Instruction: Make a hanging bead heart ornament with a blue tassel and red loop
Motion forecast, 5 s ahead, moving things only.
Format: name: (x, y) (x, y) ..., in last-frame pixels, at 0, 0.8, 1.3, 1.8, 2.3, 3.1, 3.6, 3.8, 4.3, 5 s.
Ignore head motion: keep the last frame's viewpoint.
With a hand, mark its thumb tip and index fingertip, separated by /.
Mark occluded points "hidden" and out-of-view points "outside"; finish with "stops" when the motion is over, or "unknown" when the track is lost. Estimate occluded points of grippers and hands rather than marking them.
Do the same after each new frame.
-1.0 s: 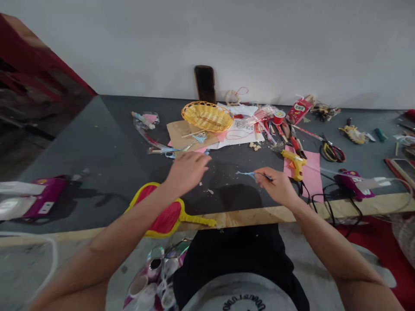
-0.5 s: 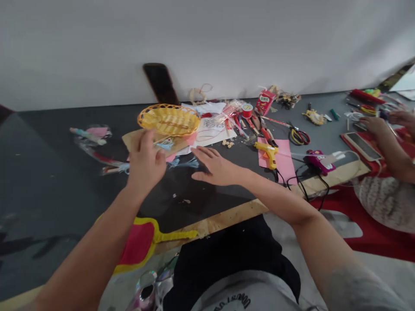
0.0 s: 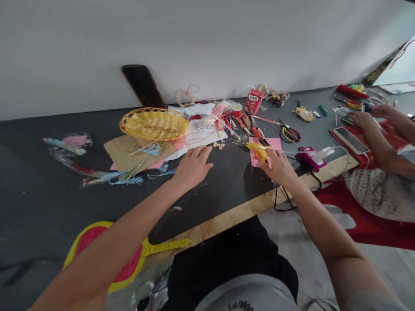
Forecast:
bunch of wooden beads: (219, 145) (222, 143) (214, 159) (206, 167) (208, 168) (203, 166) stops
clear glue stick: hidden hidden hidden hidden hidden (228, 97) (247, 123) stops
left hand: (210, 163)/(211, 148) (220, 146)/(221, 147) (213, 159)/(213, 159) (205, 168)/(206, 168) (207, 168)/(207, 168) (201, 179)/(205, 164) (192, 199)/(186, 177) (182, 195)/(177, 176) (209, 231)/(205, 203) (196, 176)/(193, 167)
right hand: (260, 162)/(263, 150) (262, 172)/(258, 161) (262, 161)/(264, 153) (271, 163)/(272, 152) (247, 154)/(244, 148) (251, 120)/(247, 120) (228, 151)/(220, 149) (219, 156)/(213, 155) (247, 168)/(234, 170) (218, 171)/(208, 160)

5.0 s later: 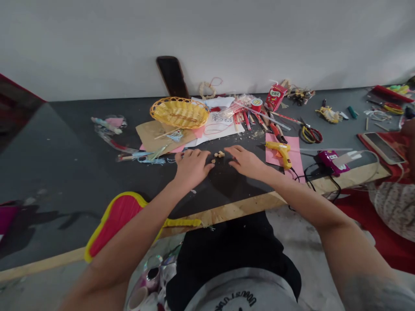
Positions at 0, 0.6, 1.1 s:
bunch of wooden beads: (219, 155) (220, 152) (229, 150)
left hand: (212, 163)/(209, 155) (217, 149)/(219, 147) (188, 132)/(191, 121)
right hand: (232, 162)/(224, 149) (220, 155)/(220, 153) (231, 136)/(223, 142)

